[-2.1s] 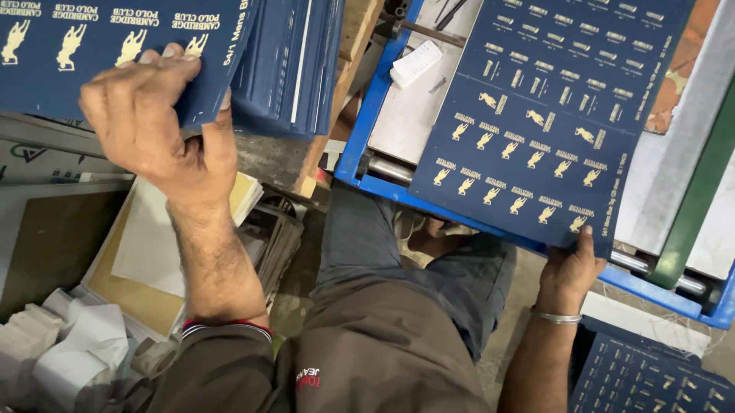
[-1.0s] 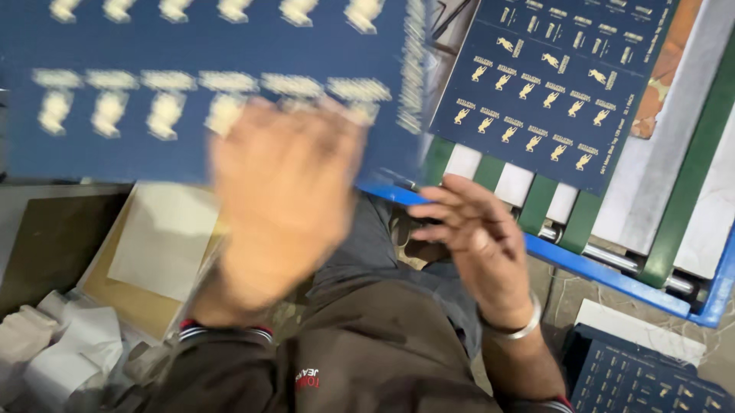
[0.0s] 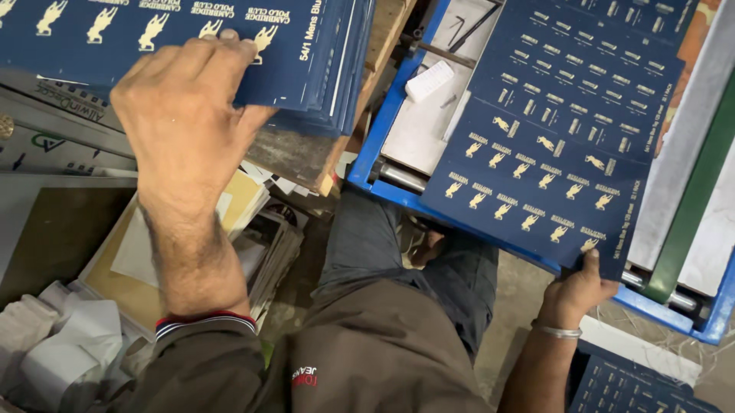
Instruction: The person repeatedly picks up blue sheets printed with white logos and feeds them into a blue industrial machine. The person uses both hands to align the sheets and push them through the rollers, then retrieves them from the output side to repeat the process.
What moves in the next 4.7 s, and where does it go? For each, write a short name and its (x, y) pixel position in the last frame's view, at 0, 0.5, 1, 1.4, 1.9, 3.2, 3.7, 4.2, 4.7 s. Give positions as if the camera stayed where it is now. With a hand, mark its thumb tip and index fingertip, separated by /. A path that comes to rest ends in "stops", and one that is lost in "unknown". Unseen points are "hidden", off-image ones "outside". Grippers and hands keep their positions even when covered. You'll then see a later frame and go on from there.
blue sheet with polo logos: (557, 132) (544, 156) (558, 159) (562, 137) (571, 119) (600, 54) stops
blue sheet with polo logos: (149, 29) (151, 16) (198, 2) (189, 5) outside outside (267, 59) (503, 79) (566, 114)
blue sheet with polo logos: hidden hidden hidden hidden hidden hidden outside outside (143, 8)
left hand: (279, 102)/(243, 49) (253, 55)/(235, 33) (261, 77)/(238, 45) (257, 76)/(232, 40) (253, 77)/(228, 42) (214, 86)/(196, 47) (405, 203)/(415, 164) (288, 130)/(235, 43) (228, 99)/(215, 58)
right hand: (593, 251)/(603, 242) (568, 290)/(580, 279) (565, 310)/(576, 303) (576, 275)/(592, 266) (590, 234)/(599, 226) (560, 251)/(560, 246) (471, 238)/(454, 175) (564, 201)/(581, 184) (588, 238)/(600, 229)

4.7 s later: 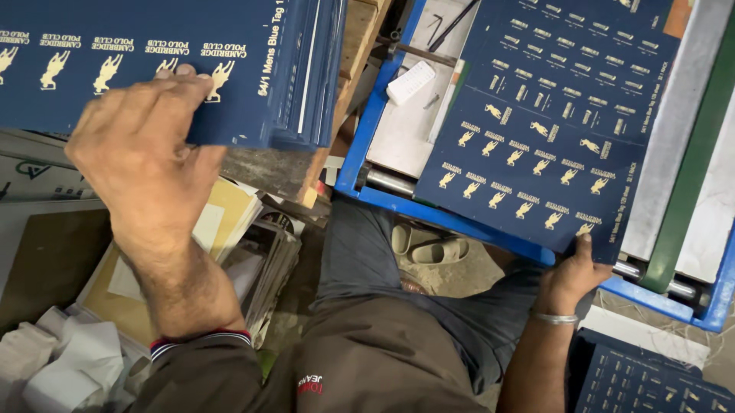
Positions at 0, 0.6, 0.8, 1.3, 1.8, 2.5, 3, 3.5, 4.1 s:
blue sheet with polo logos: (549, 120) (532, 175) (543, 163) (555, 131) (568, 97) stops
blue sheet with polo logos: (126, 52) (136, 45) (140, 38) (133, 35) (139, 32) (234, 79) (507, 92) (558, 147) (544, 146)
left hand: (217, 129)/(201, 91) (200, 108)/(191, 81) (212, 101)/(191, 79) (219, 109)/(193, 82) (214, 106)/(196, 79) (338, 185)/(350, 149) (353, 222)/(323, 153) (241, 132)/(201, 71) (234, 87)/(203, 59)
right hand: (584, 235)/(595, 226) (552, 293)/(565, 282) (553, 286)/(565, 277) (565, 243)/(571, 236) (553, 262)/(547, 253) (463, 245)/(456, 193) (536, 196)/(538, 185) (567, 253)/(578, 246) (578, 259)/(588, 249)

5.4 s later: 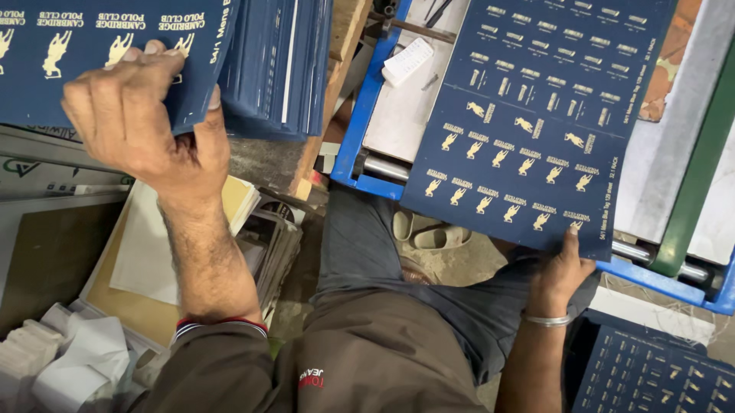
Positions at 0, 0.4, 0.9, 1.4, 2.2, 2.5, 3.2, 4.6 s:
blue sheet with polo logos: (534, 115) (559, 87) (559, 87) (559, 87) (559, 87) (559, 87) (559, 87) hidden
blue sheet with polo logos: (98, 40) (100, 33) (76, 7) (288, 77) (503, 87) (532, 101) (540, 157) (547, 85)
left hand: (220, 86)/(180, 59) (215, 83)/(177, 50) (156, 88)/(146, 58) (427, 255)/(425, 186) (415, 297)/(420, 267) (392, 269)/(389, 255) (404, 276)/(399, 256) (192, 128)/(167, 73)
right hand: (573, 228)/(578, 221) (560, 238)/(553, 230) (529, 221)/(521, 207) (472, 202)/(448, 178) (516, 199)/(510, 199) (546, 229)/(543, 224) (542, 284)/(552, 274) (562, 225)/(556, 219)

